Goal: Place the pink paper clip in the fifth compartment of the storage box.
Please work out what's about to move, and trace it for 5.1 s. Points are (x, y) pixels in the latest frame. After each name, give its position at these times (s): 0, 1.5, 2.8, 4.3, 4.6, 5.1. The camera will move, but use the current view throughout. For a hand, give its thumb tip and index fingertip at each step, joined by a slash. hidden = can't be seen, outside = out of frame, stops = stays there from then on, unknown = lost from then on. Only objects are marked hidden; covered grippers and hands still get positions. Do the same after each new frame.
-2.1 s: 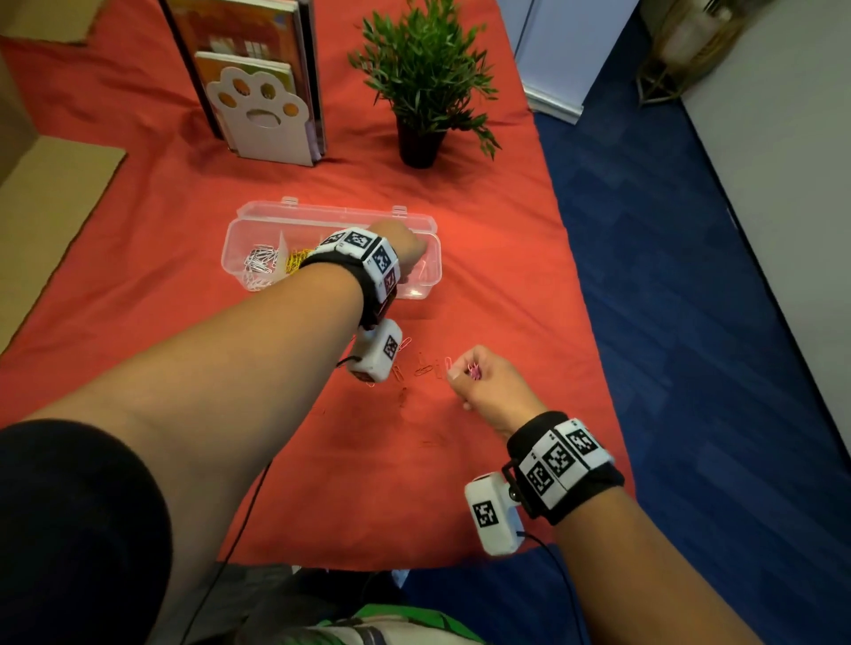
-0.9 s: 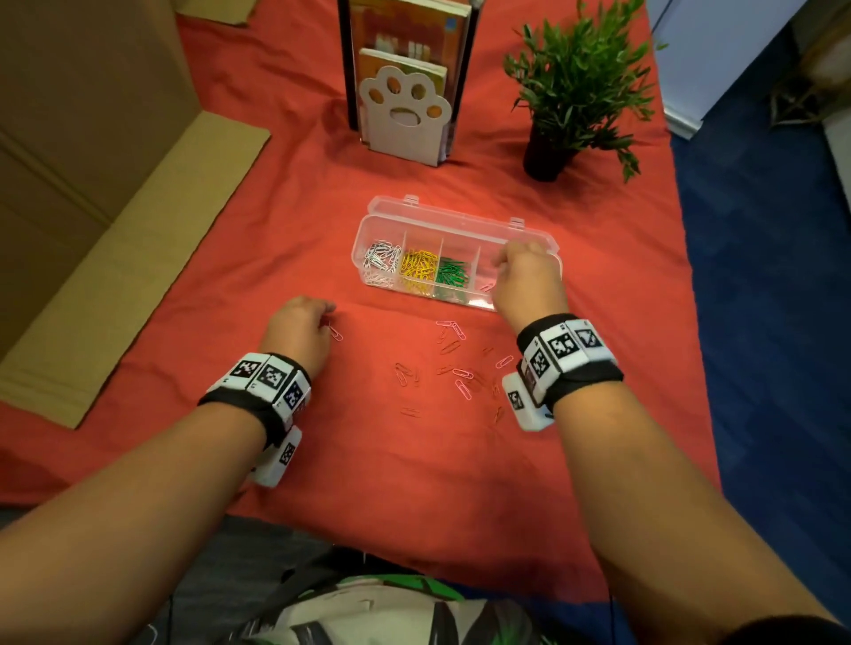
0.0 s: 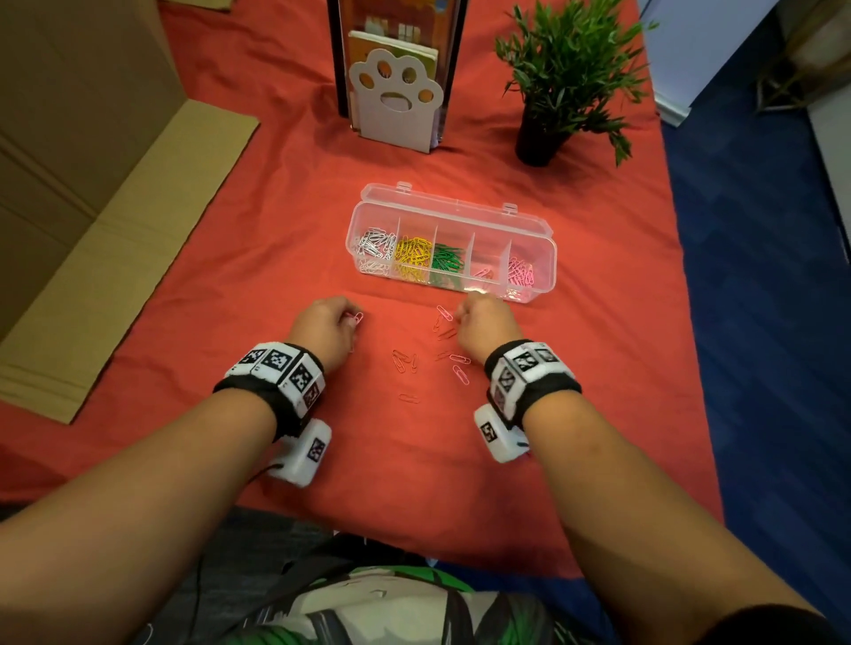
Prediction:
pink paper clip: (356, 318) (435, 321) hidden hidden hidden hidden
left hand: (348, 320)/(364, 320) (429, 322)/(447, 312) (444, 351)/(439, 355) (394, 236)/(390, 222) (385, 249)/(372, 260) (385, 247)/(374, 260)
right hand: (471, 320)/(456, 317) (526, 336)/(520, 327) (549, 269)/(543, 250) (508, 263)/(493, 260) (481, 264)/(476, 275) (482, 256)/(487, 276)

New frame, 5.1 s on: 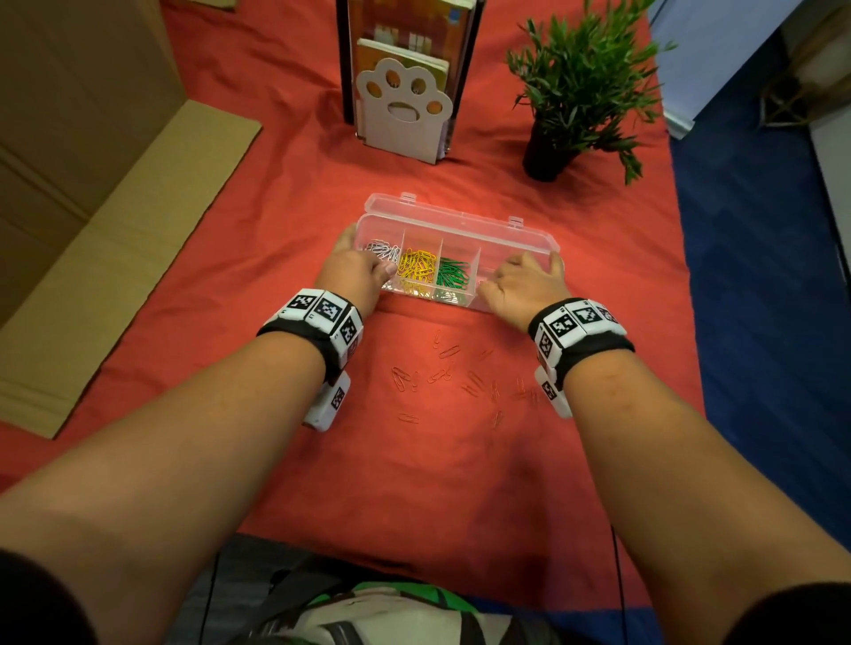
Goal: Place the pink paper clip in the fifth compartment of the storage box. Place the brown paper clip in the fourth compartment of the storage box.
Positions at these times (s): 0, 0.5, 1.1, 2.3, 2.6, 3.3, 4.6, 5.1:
clear plastic storage box: (455, 257) (457, 257) (458, 260) (458, 269) (458, 269) (457, 283) (465, 285) (464, 284)
left hand: (389, 263)/(376, 276) (387, 263)/(374, 277) (389, 260)/(375, 275) (422, 395)/(421, 361) (406, 323)/(393, 287) (385, 308)/(382, 294) (393, 309)/(391, 299) (394, 308)/(391, 301)
right hand: (488, 276)/(492, 295) (481, 282)/(487, 309) (504, 276)/(488, 281) (571, 412)/(571, 394) (583, 353)/(566, 329) (556, 319)/(530, 317) (510, 331)/(484, 322) (518, 334)/(497, 337)

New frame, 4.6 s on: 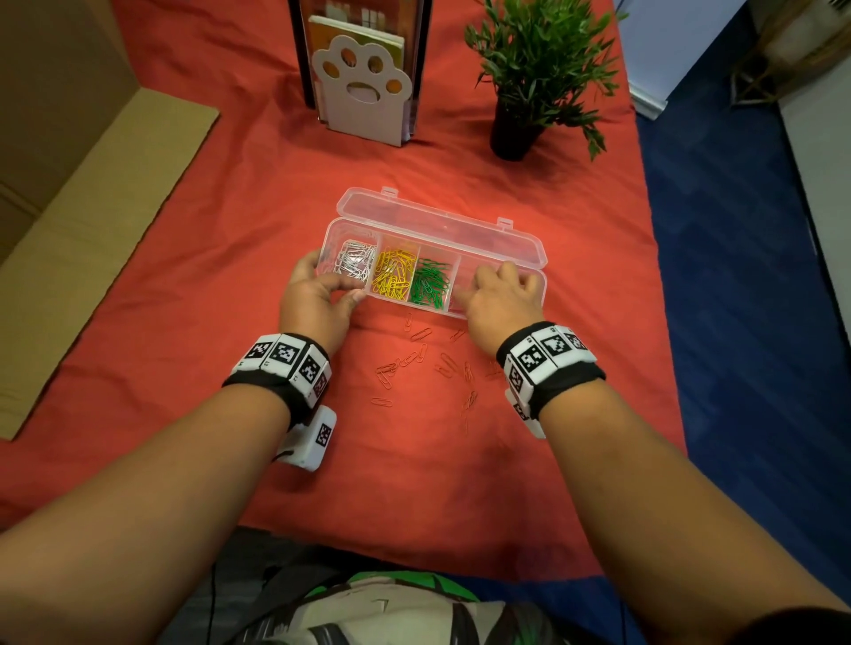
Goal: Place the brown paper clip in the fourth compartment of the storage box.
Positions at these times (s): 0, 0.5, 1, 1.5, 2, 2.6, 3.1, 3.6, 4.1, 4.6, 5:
left hand: (361, 292)/(358, 282) (361, 291)/(358, 284) (361, 285)/(359, 279) (362, 279)/(358, 275) (361, 292)/(357, 284) (363, 280)/(359, 279) (364, 279)/(360, 278) (365, 277)/(359, 276) (372, 308)/(361, 280) (459, 431)/(482, 423) (456, 422)/(459, 418)
right hand: (478, 308)/(453, 301) (487, 311)/(467, 316) (471, 307)/(469, 314) (511, 277)/(507, 279) (474, 303)/(463, 307) (471, 294)/(457, 297) (527, 259)/(514, 260) (513, 252)/(494, 244) (530, 377)/(527, 383) (493, 453)/(494, 444) (528, 421)/(514, 415)

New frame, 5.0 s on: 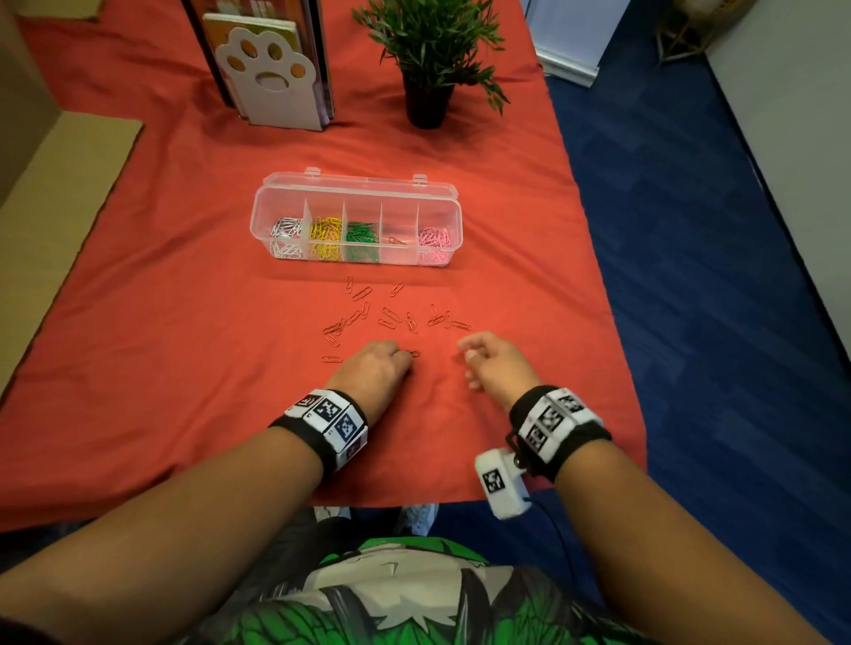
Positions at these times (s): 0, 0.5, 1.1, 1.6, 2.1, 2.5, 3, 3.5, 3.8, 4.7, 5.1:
left hand: (403, 367)/(408, 365) (380, 351)/(396, 342) (397, 340)/(396, 341) (314, 312)/(322, 309) (341, 326)/(331, 325) (315, 314)/(324, 303) (333, 346)/(334, 338) (311, 322)/(321, 317) (343, 312)/(335, 315) (303, 317)/(314, 319) (335, 354)/(330, 351)
right hand: (470, 356)/(456, 353) (465, 327)/(466, 315) (423, 323)/(430, 301) (429, 303)/(426, 301) (403, 318)/(408, 302) (420, 303)/(409, 302) (419, 316)/(444, 323) (404, 317)/(400, 317) (406, 297)/(398, 293) (409, 307)/(397, 306) (398, 341)/(402, 346)

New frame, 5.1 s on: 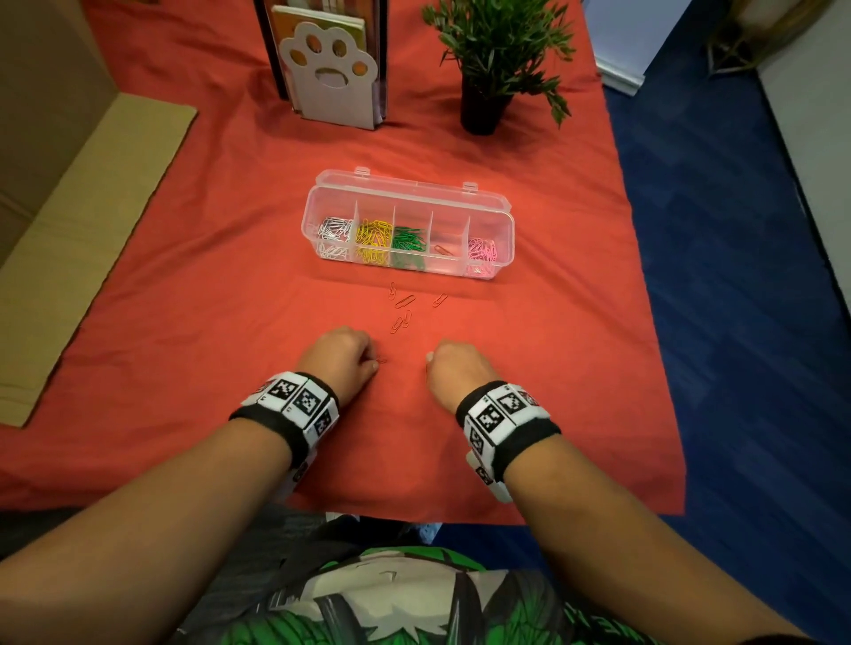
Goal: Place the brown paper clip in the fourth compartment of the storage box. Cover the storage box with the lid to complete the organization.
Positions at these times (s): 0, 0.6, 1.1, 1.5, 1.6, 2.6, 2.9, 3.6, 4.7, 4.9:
bunch of brown paper clips: (357, 346) (374, 344) (367, 336) (363, 330) (361, 310) hidden hidden hidden hidden hidden
left hand: (375, 362)/(370, 358) (365, 331)/(389, 329) (405, 325)/(398, 322) (371, 307)/(378, 302) (367, 290)/(376, 285) (381, 292)/(372, 305) (396, 301)/(382, 300) (456, 216)/(453, 230) (314, 233)/(317, 209) (300, 209)/(306, 206)
right hand: (440, 354)/(442, 359) (422, 352)/(425, 354) (455, 236)/(456, 237) (462, 229)/(451, 209) (470, 231)/(449, 223) (424, 307)/(423, 290) (454, 311)/(450, 300) (487, 285)/(488, 293) (499, 228)/(507, 184) (529, 212)/(515, 194)

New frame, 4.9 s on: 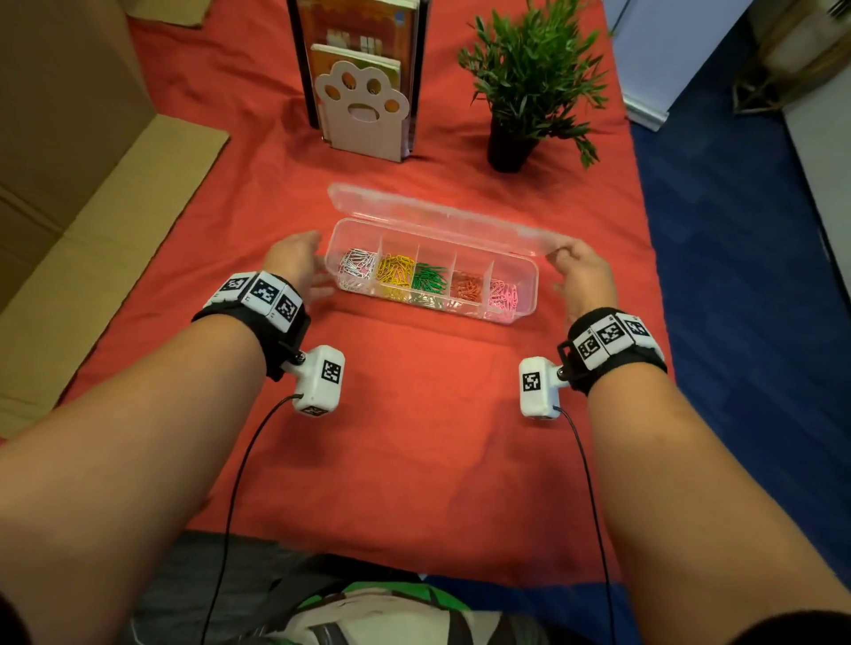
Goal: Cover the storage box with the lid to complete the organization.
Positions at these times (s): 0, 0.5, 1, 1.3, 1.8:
left hand: (322, 242)/(327, 238) (346, 262)/(334, 232) stops
right hand: (552, 258)/(538, 240) (495, 315)/(501, 268) (481, 307)/(499, 262) (365, 289)/(394, 239) (381, 284)/(392, 239)

